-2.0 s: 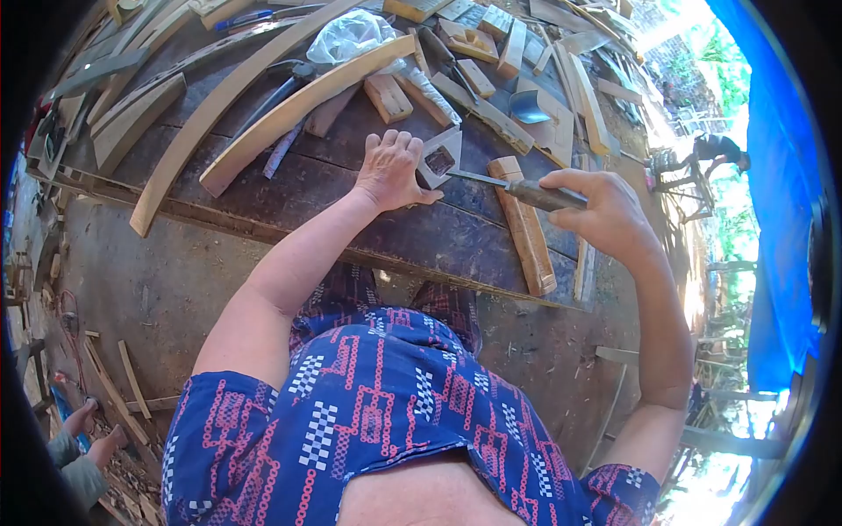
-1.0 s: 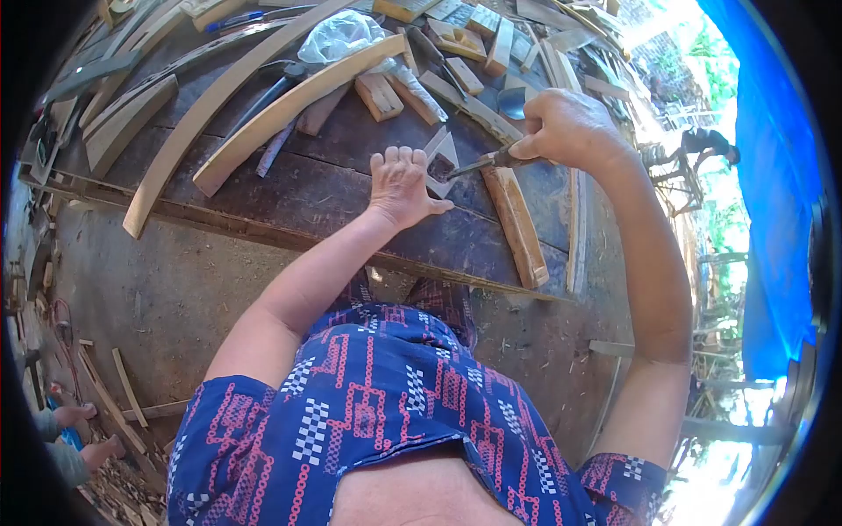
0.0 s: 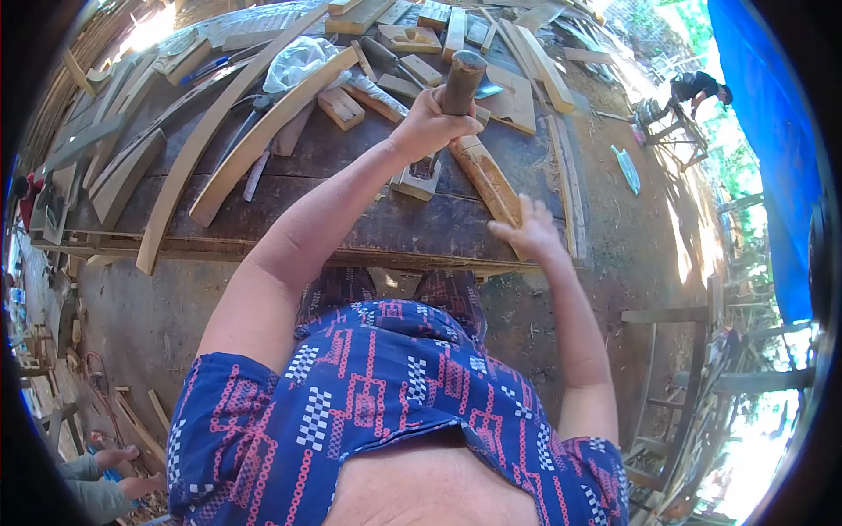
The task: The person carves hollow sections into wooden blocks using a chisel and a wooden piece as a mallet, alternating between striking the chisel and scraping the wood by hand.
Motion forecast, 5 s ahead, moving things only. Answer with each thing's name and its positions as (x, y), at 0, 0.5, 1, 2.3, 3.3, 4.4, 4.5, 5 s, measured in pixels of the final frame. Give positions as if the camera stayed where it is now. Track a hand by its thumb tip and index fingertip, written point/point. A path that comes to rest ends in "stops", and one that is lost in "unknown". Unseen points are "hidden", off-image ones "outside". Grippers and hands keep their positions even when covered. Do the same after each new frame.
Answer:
wooden-handled chisel: (454, 100) (471, 105) (483, 112) (486, 123) (464, 130) (497, 136) (500, 139) (502, 154)
worn wooden bar mallet: (489, 184) (633, 140) (713, 141) (506, 203) stops
left hand: (480, 124)/(470, 123) (492, 134)/(481, 125) (498, 141)/(487, 130) (500, 151)/(499, 132) (427, 199)/(416, 144) stops
right hand: (499, 218)/(528, 192) (600, 184)/(599, 183) (648, 166)/(656, 153) (552, 94)/(560, 64) (456, 86)/(477, 90) (508, 108)/(518, 110) (515, 112)/(526, 115) (451, 102)/(453, 99)

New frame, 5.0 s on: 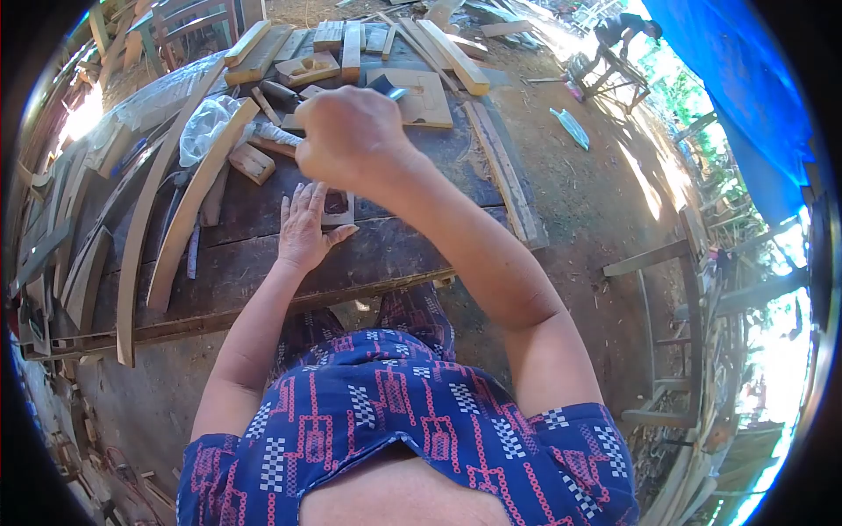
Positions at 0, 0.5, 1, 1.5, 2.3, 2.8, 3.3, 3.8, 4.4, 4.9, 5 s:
wooden-handled chisel: (396, 168) (406, 178) (405, 156) (364, 164) (367, 145) (370, 123) (380, 131) (382, 132) (371, 132) (377, 135) (384, 137)
pointed wooden block with square hollow: (337, 205) (333, 198) (328, 200) (326, 200) (326, 221) stops
worn wooden bar mallet: (431, 209) (431, 209) (431, 209) (431, 209) (431, 209) (427, 204) (653, 136) (608, 120) (498, 124) (444, 204) (444, 204)
left hand: (350, 229)/(325, 179) (351, 229)/(324, 180) (353, 230)/(321, 183) (353, 229)/(320, 184) (388, 162)/(370, 112) (389, 148)/(388, 123) (396, 157)/(393, 138) (399, 156)/(391, 141) (390, 158)/(380, 143) (395, 160)/(387, 146) (400, 161)/(394, 147)
right hand: (320, 141)/(324, 135) (451, 143)/(456, 153) (458, 108)/(463, 118) (378, 116)/(392, 120) (347, 96)/(380, 110) (433, 248)/(459, 213) (572, 162)/(570, 132) (568, 185)/(576, 140) (480, 214)/(490, 187) (444, 182)/(462, 143) (417, 140)/(434, 89)

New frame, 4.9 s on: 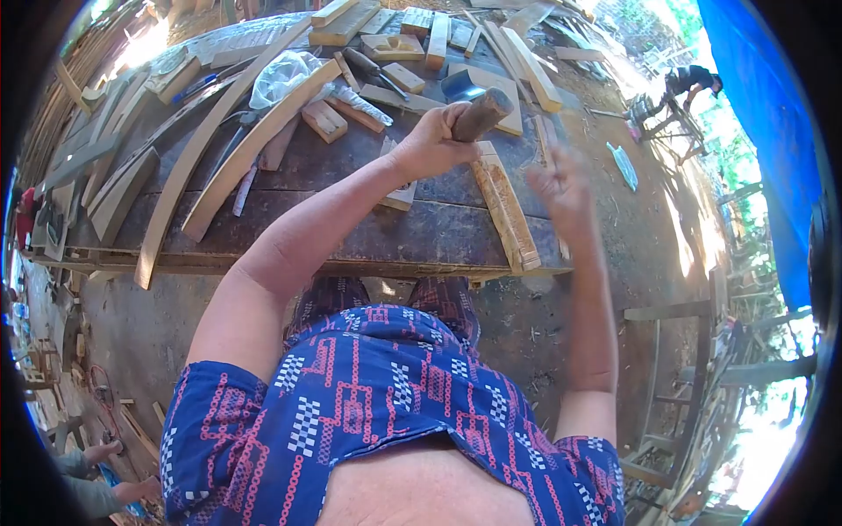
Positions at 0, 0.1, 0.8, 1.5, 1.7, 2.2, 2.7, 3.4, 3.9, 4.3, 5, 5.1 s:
wooden-handled chisel: (471, 122) (477, 126) (458, 142) (478, 196) (467, 212) (463, 229) (455, 224) (456, 224) (449, 224) stops
pointed wooden block with square hollow: (399, 189) (399, 189) (402, 173) (400, 175) (399, 172) (393, 170) (401, 169) (365, 126) (599, 336) (581, 357) (565, 361) (564, 362)
left hand: (483, 150)/(478, 135) (486, 153)/(484, 138) (418, 208)/(394, 148) (417, 208)/(393, 150) (414, 205)/(389, 147) (397, 203)/(386, 150) (395, 204)/(390, 167) (349, 128)/(355, 132) (602, 305)/(594, 318) (585, 328)/(574, 344) (569, 343)/(561, 347) (571, 345)/(560, 346)
right hand: (522, 184)/(544, 152) (525, 135)/(542, 95) (482, 132)/(489, 122) (515, 209)/(513, 197) (498, 236)/(496, 224) (473, 260)/(473, 255) (475, 255)/(478, 254) (473, 254)/(476, 255) (462, 251)/(468, 249) (466, 253)/(471, 252) (459, 262)/(473, 253) (459, 262)/(473, 253)

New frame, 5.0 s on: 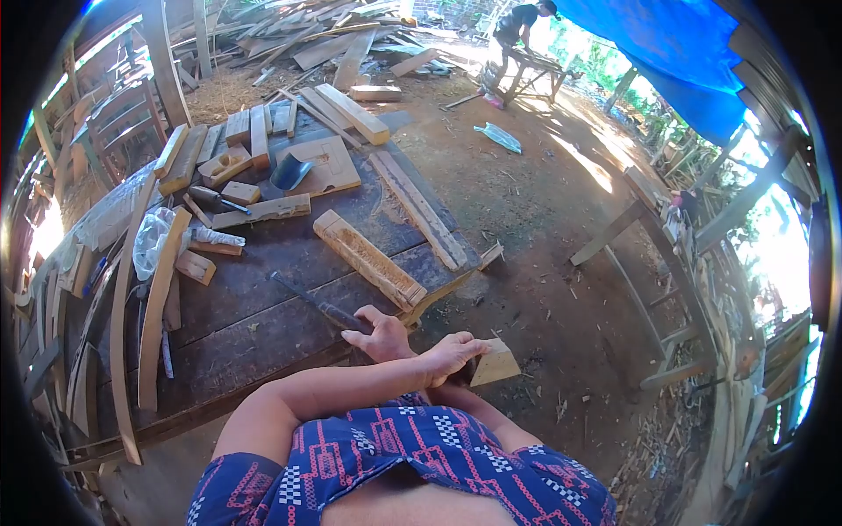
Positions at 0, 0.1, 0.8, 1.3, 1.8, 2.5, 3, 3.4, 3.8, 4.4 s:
wooden-handled chisel: (324, 308) (324, 308) (323, 305) (322, 303) (323, 303) (324, 303) (328, 282) (333, 263) (269, 252) (259, 255)
pointed wooden block with square hollow: (491, 363) (490, 364) (389, 262) (243, 284) (254, 297) (255, 296) (255, 294) (250, 304) (253, 309) (252, 311)
left hand: (488, 344)/(484, 351) (489, 345)/(483, 350) (351, 265)/(362, 258) (248, 309)/(232, 295) (258, 326)/(239, 293) (261, 321)/(238, 292) (262, 319)/(240, 291) (262, 322)/(237, 293) (269, 327)/(229, 289) (270, 327)/(233, 290)
right hand: (347, 333)/(358, 318) (347, 333)/(357, 318) (352, 323)/(357, 310) (348, 323)/(357, 318) (349, 323)/(357, 318) (348, 324)/(357, 318) (355, 314)/(358, 309) (376, 233)/(377, 231) (269, 183)/(289, 189) (242, 199)/(277, 197)

